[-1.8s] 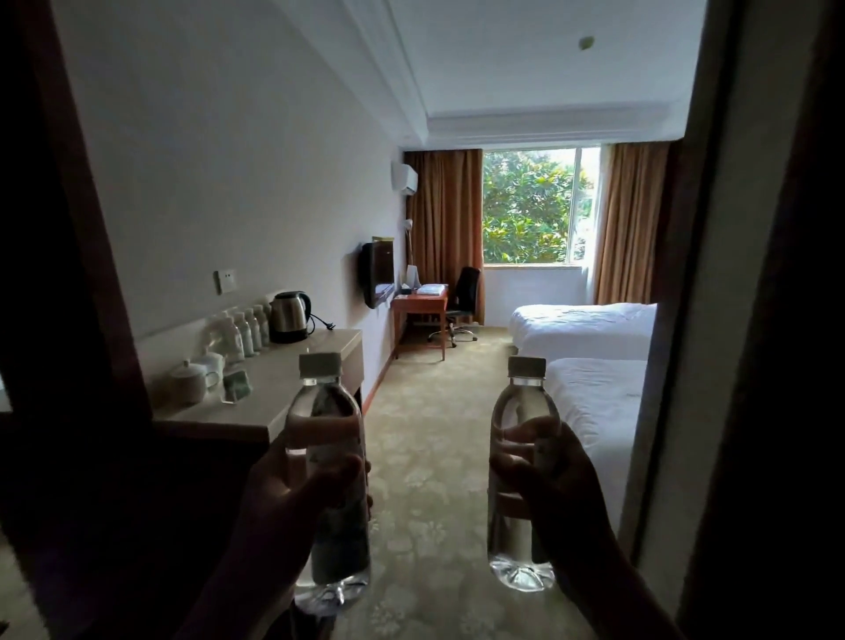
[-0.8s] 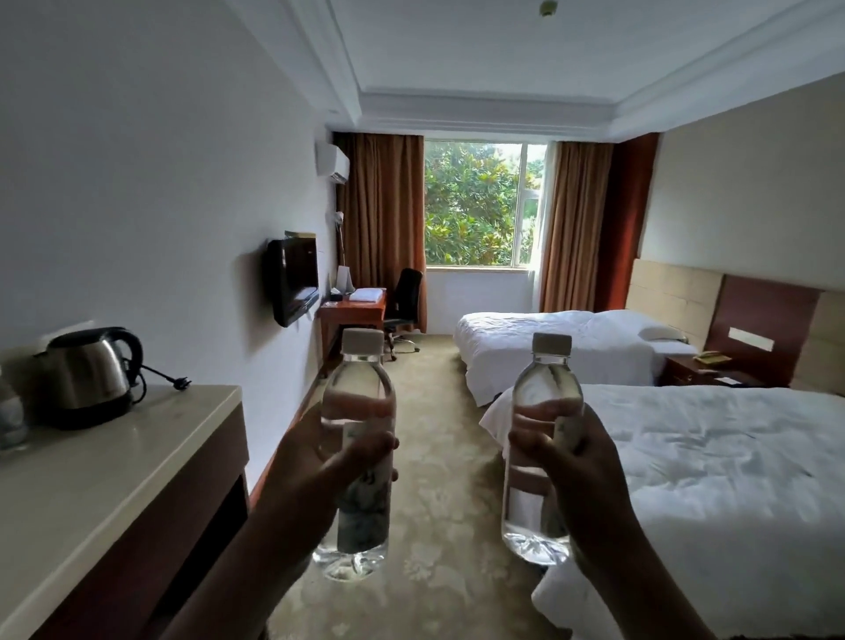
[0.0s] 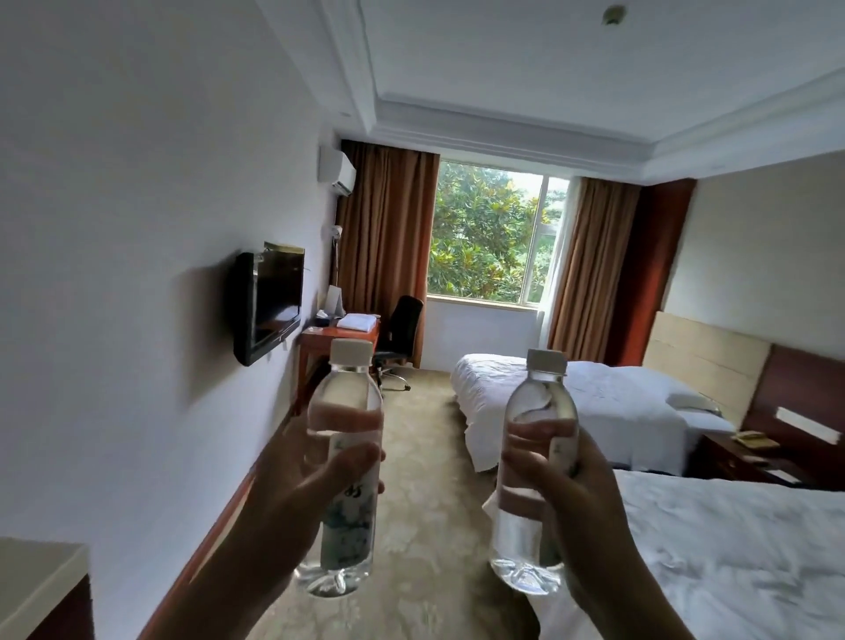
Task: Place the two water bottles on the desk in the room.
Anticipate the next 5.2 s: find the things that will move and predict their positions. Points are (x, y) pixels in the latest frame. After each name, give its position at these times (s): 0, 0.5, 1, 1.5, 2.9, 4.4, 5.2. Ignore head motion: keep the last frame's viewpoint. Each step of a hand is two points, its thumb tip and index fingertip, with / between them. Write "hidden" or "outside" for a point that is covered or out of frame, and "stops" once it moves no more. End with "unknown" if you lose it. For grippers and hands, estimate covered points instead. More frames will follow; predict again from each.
clear water bottle with white cap: (342, 468) (427, 357) (445, 313) (420, 293) (415, 274) (374, 266) (352, 308)
clear water bottle with white cap: (536, 474) (507, 361) (496, 315) (456, 292) (435, 272) (383, 263) (356, 299)
left hand: (370, 454)/(369, 421) (444, 346)/(442, 339) (459, 306)/(452, 304) (428, 287)/(428, 285) (421, 269)/(419, 270) (377, 265)/(374, 264) (355, 309)/(348, 309)
right hand: (504, 465)/(514, 436) (493, 359)/(501, 353) (487, 314)/(492, 312) (451, 294)/(457, 293) (432, 275)/(434, 274) (379, 266)/(378, 264) (352, 308)/(350, 305)

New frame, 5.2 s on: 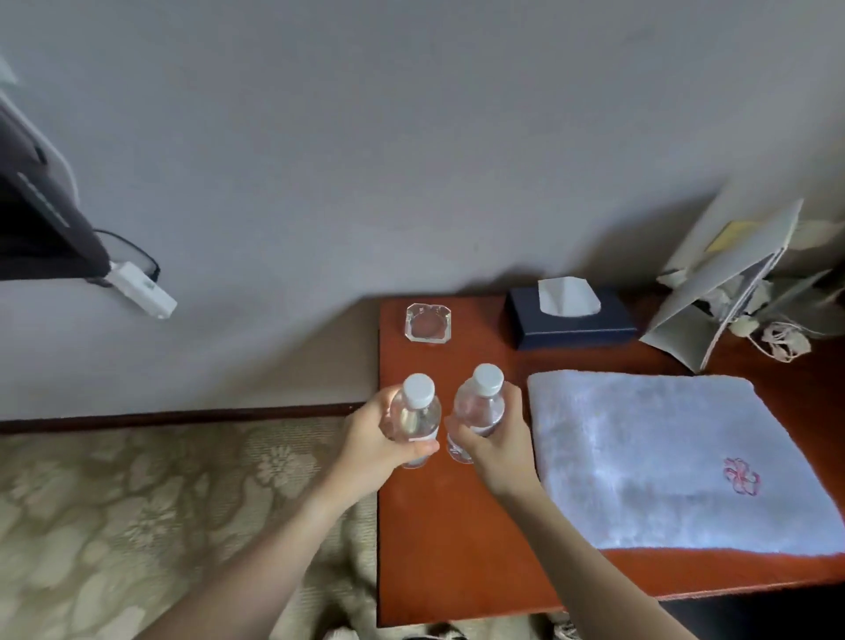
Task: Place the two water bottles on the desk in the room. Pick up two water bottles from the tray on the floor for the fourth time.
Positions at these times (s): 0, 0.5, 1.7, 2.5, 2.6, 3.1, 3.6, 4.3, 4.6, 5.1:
clear water bottle with white cap: (415, 421) (416, 439) (424, 349) (424, 340) (425, 340) (425, 340) hidden hidden hidden hidden
clear water bottle with white cap: (475, 414) (461, 440) (458, 341) (458, 339) (457, 339) (457, 339) hidden hidden hidden hidden
left hand: (440, 449)/(421, 400) (434, 460)/(421, 418) (431, 373)/(415, 359) (434, 371)/(399, 341) (421, 359)/(379, 330) (231, 169)/(222, 162) unknown
right hand: (449, 423)/(480, 392) (432, 453)/(463, 422) (442, 371)/(466, 360) (438, 375)/(469, 358) (441, 375)/(480, 349) (401, 155)/(400, 142) unknown

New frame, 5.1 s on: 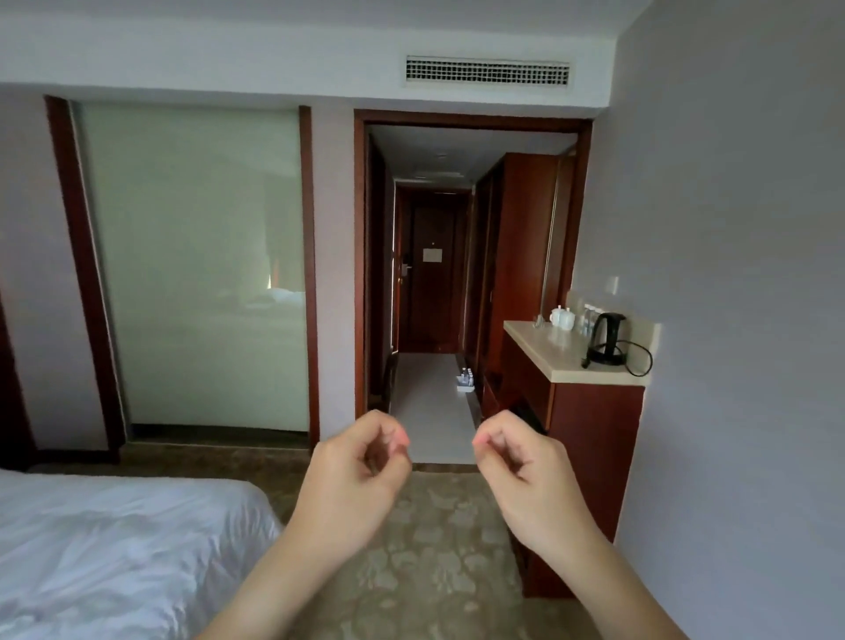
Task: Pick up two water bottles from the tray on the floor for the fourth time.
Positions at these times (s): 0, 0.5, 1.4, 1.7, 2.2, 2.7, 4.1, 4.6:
left hand: (399, 453)/(407, 453) (437, 325)/(434, 327) (429, 287)/(429, 284) (424, 272)/(424, 272) (434, 272)/(435, 271) (429, 267)/(429, 266) (432, 264)/(432, 262) (443, 270)/(443, 269)
right hand: (477, 446)/(477, 459) (471, 334)/(467, 333) (442, 285)/(445, 286) (438, 270)/(440, 271) (448, 272)/(449, 272) (437, 265)/(439, 265) (436, 263)/(437, 262) (445, 270)/(447, 270)

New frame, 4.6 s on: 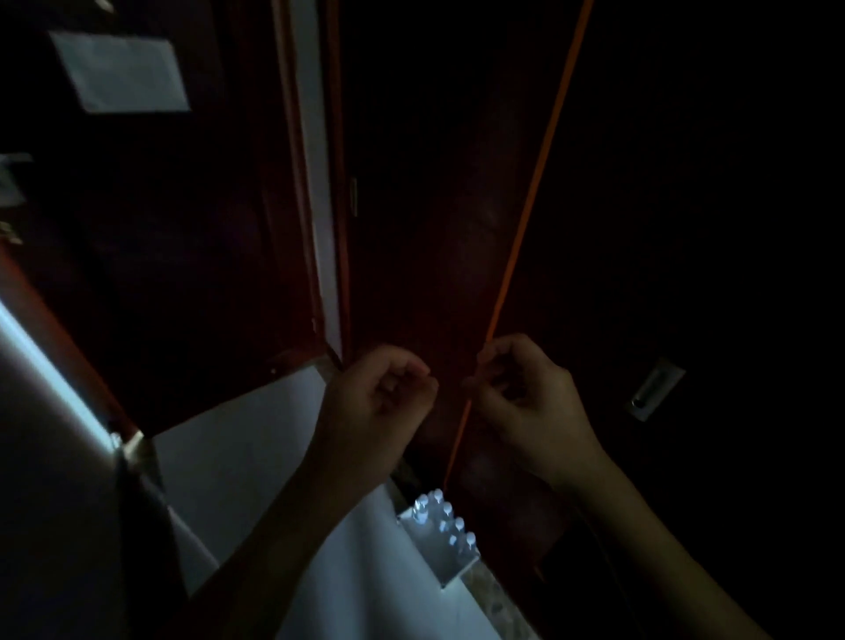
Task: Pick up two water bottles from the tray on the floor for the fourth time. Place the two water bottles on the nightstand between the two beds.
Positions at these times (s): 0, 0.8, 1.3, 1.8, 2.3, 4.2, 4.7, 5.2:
clear water bottle with white cap: (421, 512) (421, 512) (421, 512) (421, 506) (434, 457) outside hidden hidden
clear water bottle with white cap: (469, 545) (469, 545) (469, 545) (468, 543) (477, 483) hidden hidden hidden
left hand: (435, 382)/(437, 379) (419, 428)/(420, 423) (420, 502)/(415, 486) (425, 516)/(423, 500) (439, 466)/(438, 453) outside unknown
right hand: (469, 383)/(475, 359) (436, 434)/(443, 427) (452, 526)/(470, 527) (452, 535)/(467, 538) (464, 482)/(478, 472) unknown

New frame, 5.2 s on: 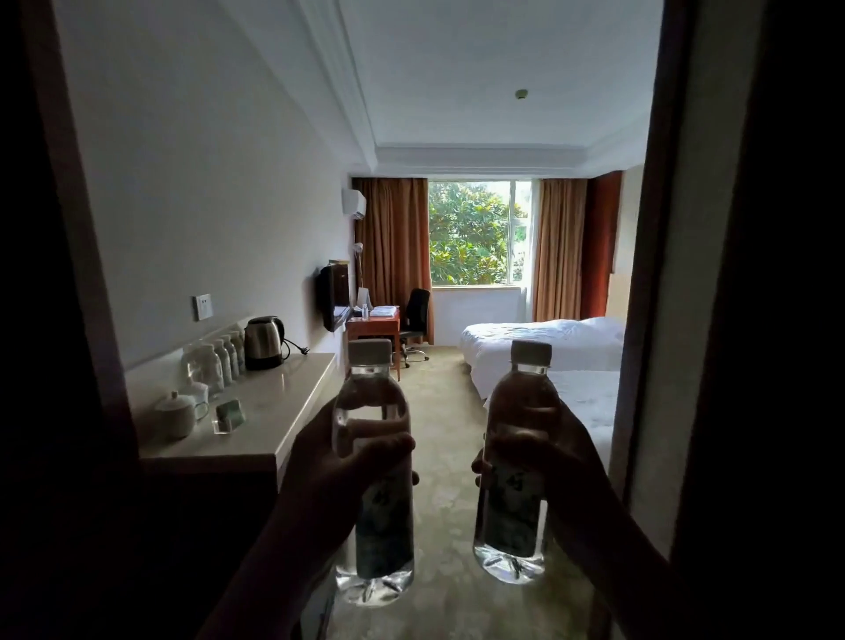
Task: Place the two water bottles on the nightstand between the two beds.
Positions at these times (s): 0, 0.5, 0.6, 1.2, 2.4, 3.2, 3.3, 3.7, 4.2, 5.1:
clear water bottle with white cap: (374, 475) (429, 371) (442, 356) (429, 315) (426, 282) (415, 274) (418, 274) (421, 273) (415, 269) (463, 267)
clear water bottle with white cap: (519, 463) (502, 369) (504, 353) (470, 312) (454, 282) (436, 274) (439, 274) (441, 273) (433, 269) (474, 269)
left hand: (417, 448)/(400, 412) (447, 356)/(438, 343) (460, 342)/(448, 329) (439, 306)/(433, 300) (431, 278)/(430, 275) (419, 271)/(419, 269) (421, 272)/(422, 270) (424, 269)/(424, 269) (418, 266)/(418, 266) (465, 267)/(468, 264)
right hand: (484, 448)/(488, 406) (484, 359)/(491, 345) (487, 344)/(495, 333) (461, 308)/(465, 303) (450, 281)/(451, 278) (435, 274)/(436, 270) (438, 275)/(438, 271) (438, 273)/(439, 271) (431, 269)/(433, 267) (473, 268)/(478, 267)

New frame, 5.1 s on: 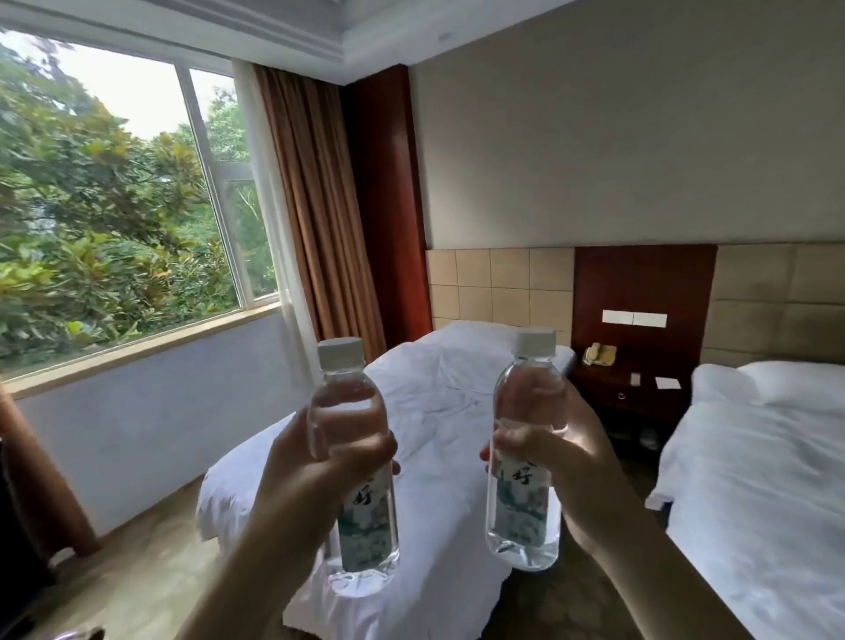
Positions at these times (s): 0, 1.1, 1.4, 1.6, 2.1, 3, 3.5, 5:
clear water bottle with white cap: (354, 468) (548, 297) (573, 272) (577, 263) (584, 254) (626, 274) (632, 318) (636, 355)
clear water bottle with white cap: (528, 451) (612, 305) (632, 282) (627, 270) (620, 258) (648, 280) (646, 324) (649, 356)
left hand: (387, 457)/(376, 399) (557, 289)/(561, 286) (584, 266)/(583, 261) (585, 258)/(584, 253) (590, 251)/(591, 245) (632, 274)/(630, 272) (638, 320)/(635, 316) (634, 362)/(636, 357)
right hand: (500, 439)/(499, 393) (598, 297)/(614, 296) (619, 275)/(630, 274) (617, 264)/(625, 262) (613, 254)/(620, 253) (642, 281)/(646, 277) (640, 327)/(645, 321) (641, 361)/(644, 357)

